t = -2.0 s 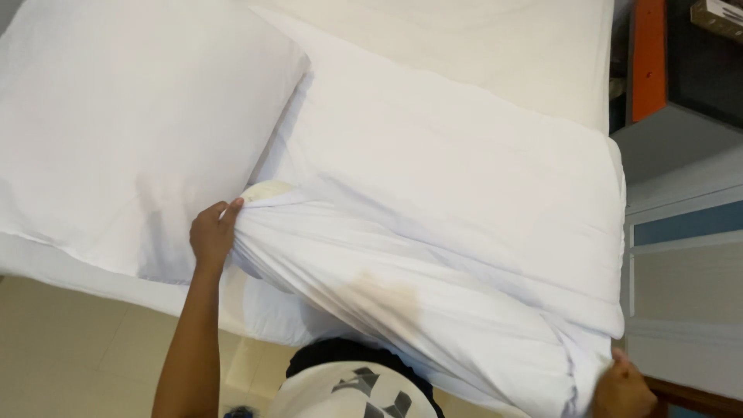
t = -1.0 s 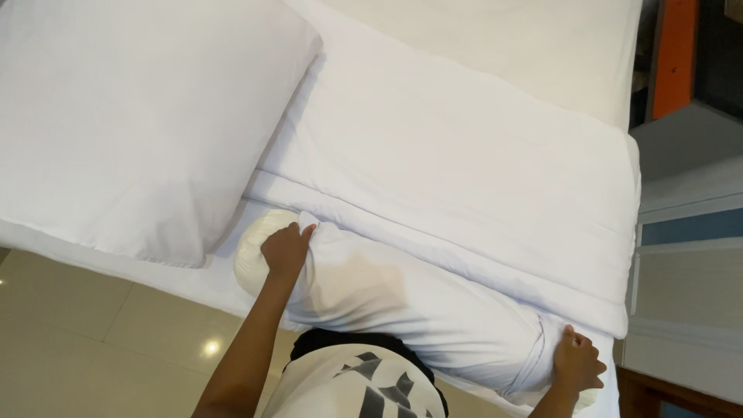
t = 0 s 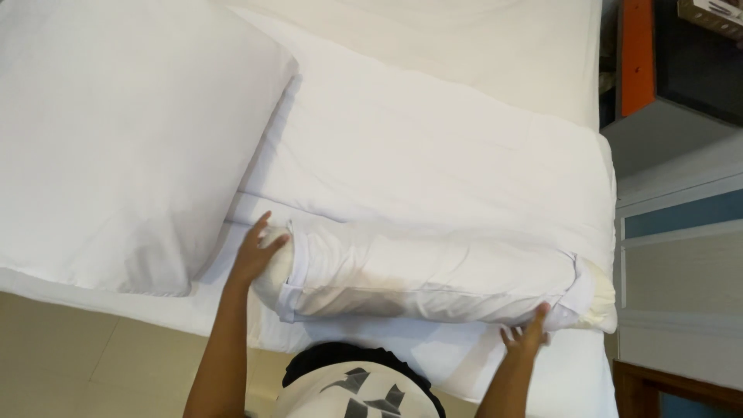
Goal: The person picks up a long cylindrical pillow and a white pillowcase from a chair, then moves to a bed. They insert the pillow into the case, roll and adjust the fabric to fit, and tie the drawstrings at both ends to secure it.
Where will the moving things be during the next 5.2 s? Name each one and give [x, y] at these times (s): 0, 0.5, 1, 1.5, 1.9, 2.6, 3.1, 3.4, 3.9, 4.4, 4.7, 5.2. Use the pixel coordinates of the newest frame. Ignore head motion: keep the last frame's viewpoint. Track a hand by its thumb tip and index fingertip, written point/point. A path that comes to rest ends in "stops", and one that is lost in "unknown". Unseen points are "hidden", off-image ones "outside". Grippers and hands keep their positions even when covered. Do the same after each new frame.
white drawstring pillowcase: [430, 275] [451, 178] [452, 155] [474, 179] [510, 169] [507, 115] [475, 133] [494, 174] [463, 173] [478, 184] [478, 186] [471, 186]
cream cylindrical pillow: [430, 275] [450, 181] [448, 166] [474, 179] [502, 185] [487, 152] [452, 157] [489, 190] [464, 167] [479, 179] [479, 181] [473, 180]
left hand: [289, 248]/[268, 219] [332, 260]/[314, 254] [405, 277]/[395, 241] [435, 288]/[446, 273] [452, 263]/[434, 207] [445, 229]/[425, 215] [458, 189]/[463, 187] [460, 275]/[471, 258] [432, 283]/[427, 277] [445, 303]/[456, 274] [451, 318]/[473, 307] [442, 322]/[464, 293]
right hand: [547, 302]/[542, 326] [538, 175]/[569, 161] [396, 304]/[434, 256] [468, 256]/[491, 258] [520, 248]/[554, 254] [451, 203]/[514, 194] [490, 224]/[479, 229] [540, 252]/[525, 246] [487, 269]/[490, 285] [476, 295]/[472, 300] [469, 337]/[469, 352] outside

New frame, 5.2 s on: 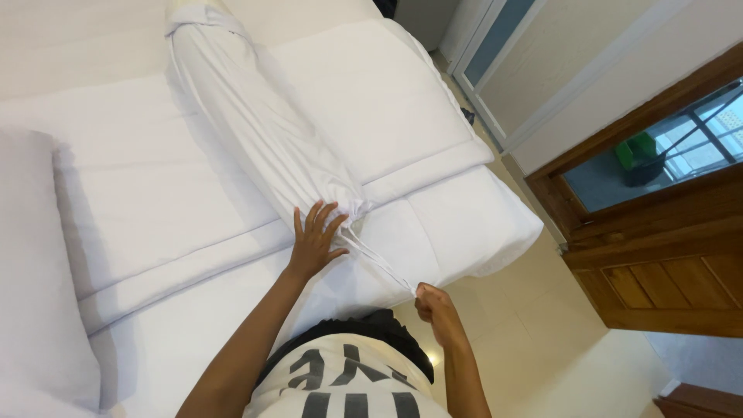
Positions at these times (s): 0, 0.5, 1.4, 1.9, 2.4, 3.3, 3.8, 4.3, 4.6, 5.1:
white drawstring pillowcase: [269, 128] [266, 134] [221, 154] [233, 153] [244, 135] [234, 148] [228, 153] [228, 153] [220, 155] [221, 155]
cream cylindrical pillow: [266, 122] [263, 128] [219, 148] [231, 148] [242, 131] [232, 142] [226, 149] [226, 148] [218, 150] [219, 151]
left hand: [350, 250]/[343, 215] [327, 239]/[310, 234] [269, 282]/[286, 287] [293, 276]/[299, 275] [309, 213]/[318, 216] [302, 272]/[298, 274] [301, 262]/[305, 256] [311, 264]/[292, 246] [294, 261]/[298, 256] [285, 257]/[290, 250]
right hand: [418, 293]/[425, 307] [339, 235]/[348, 189] [298, 249]/[298, 230] [293, 256]/[294, 270] [330, 255]/[345, 270] [321, 252]/[321, 252] [320, 259]/[315, 263] [301, 265]/[297, 263] [291, 260]/[284, 254] [296, 252]/[299, 249]

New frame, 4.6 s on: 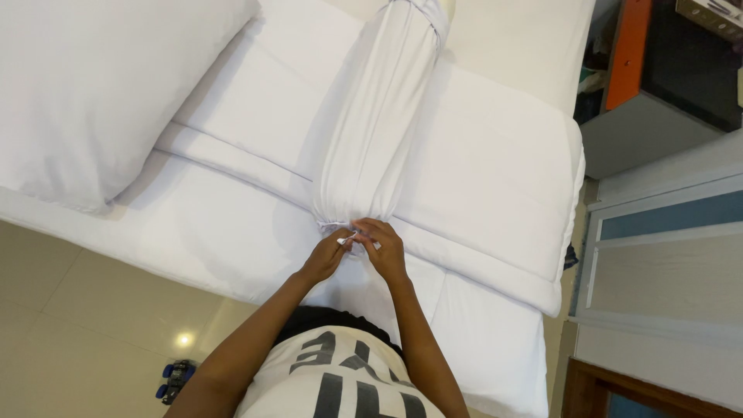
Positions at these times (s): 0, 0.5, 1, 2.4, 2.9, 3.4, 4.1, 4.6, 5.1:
white drawstring pillowcase: [375, 116] [375, 117] [378, 117] [381, 115] [406, 100] [392, 82] [406, 143] [375, 131] [405, 236]
cream cylindrical pillow: [376, 111] [376, 112] [379, 112] [382, 111] [406, 97] [392, 82] [407, 132] [375, 120] [367, 237]
left hand: [353, 240]/[358, 239] [350, 231]/[357, 229] [352, 243]/[355, 238] [332, 233]/[319, 214] [396, 187]/[379, 173] [372, 178]/[352, 166] [339, 251]/[343, 234] [315, 221]/[312, 211] [147, 199]/[161, 226]
right hand: [354, 238]/[353, 229] [361, 235]/[364, 235] [349, 242]/[360, 233] [378, 229]/[397, 204] [400, 187]/[448, 162] [398, 179]/[426, 168] [449, 217]/[452, 226] [387, 174]/[403, 162] [549, 265]/[544, 260]

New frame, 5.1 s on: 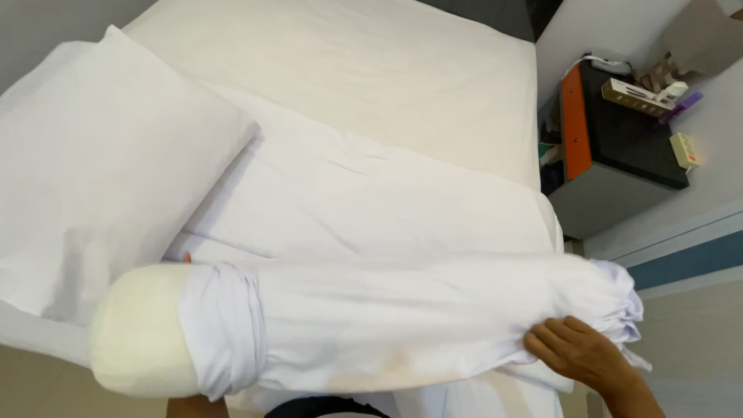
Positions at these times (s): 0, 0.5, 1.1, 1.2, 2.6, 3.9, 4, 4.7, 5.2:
white drawstring pillowcase: [401, 323] [417, 219] [423, 233] [420, 230] [424, 205] [423, 210] [424, 211] [433, 216] [426, 213]
cream cylindrical pillow: [366, 325] [410, 244] [416, 253] [414, 250] [411, 238] [417, 241] [419, 243] [431, 236] [422, 231]
left hand: [160, 301]/[168, 326] [318, 313]/[307, 284] [381, 339]/[384, 283] [374, 335]/[378, 294] [382, 278]/[365, 252] [396, 321]/[375, 260] [403, 340]/[397, 269] [423, 315]/[421, 292] [406, 250]/[398, 247]
right hand: [537, 344]/[532, 339] [412, 243]/[427, 235] [403, 323]/[428, 288] [399, 347]/[418, 301] [427, 286]/[448, 274] [431, 309]/[446, 311] [437, 307]/[447, 309] [452, 311]/[459, 324] [377, 327]/[441, 303]

